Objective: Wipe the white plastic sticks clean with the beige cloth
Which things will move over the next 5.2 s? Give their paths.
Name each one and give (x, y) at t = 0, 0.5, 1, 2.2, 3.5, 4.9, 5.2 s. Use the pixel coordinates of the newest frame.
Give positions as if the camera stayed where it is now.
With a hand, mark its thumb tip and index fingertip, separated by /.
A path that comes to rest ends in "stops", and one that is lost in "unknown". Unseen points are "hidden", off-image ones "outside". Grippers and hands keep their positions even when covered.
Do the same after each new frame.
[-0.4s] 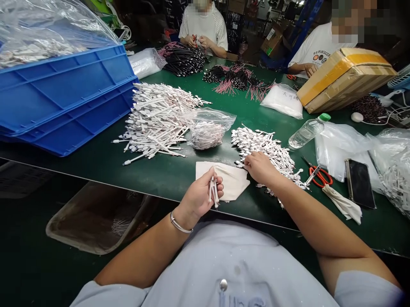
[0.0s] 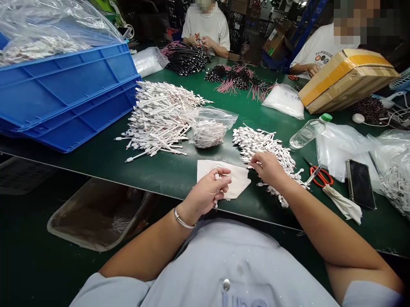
crumpled beige cloth: (343, 204) (343, 204) (343, 204) (343, 204) (343, 204) (374, 183) (345, 126)
white plastic stick: (247, 166) (240, 176) (242, 183) (244, 183) (219, 183) stops
small bunch of white plastic sticks: (216, 188) (222, 180) (221, 185) (220, 186) (180, 179) (185, 183) (185, 184)
left hand: (234, 179)/(229, 173) (240, 180)/(239, 175) (241, 182)/(238, 185) (241, 185)/(239, 182) (201, 177)/(196, 159) (194, 178)/(192, 175) (192, 178)/(191, 175)
right hand: (251, 165)/(253, 167) (254, 171)/(254, 173) (250, 187)/(248, 190) (260, 184)/(252, 183) (302, 185)/(300, 184) (409, 167)/(393, 163) (341, 125)/(342, 121)

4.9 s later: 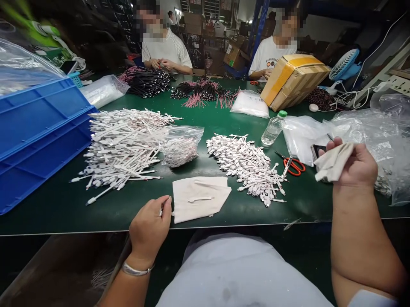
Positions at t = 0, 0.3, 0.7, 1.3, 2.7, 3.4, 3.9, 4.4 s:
crumpled beige cloth: (333, 162) (299, 118) (288, 109) (282, 162) stops
right hand: (351, 143)/(340, 142) (295, 118)/(295, 114) (274, 116)/(283, 110) (292, 156)/(302, 151) (309, 177)/(321, 168) (308, 178)/(331, 165) (308, 177)/(328, 165) (301, 171)/(334, 163)

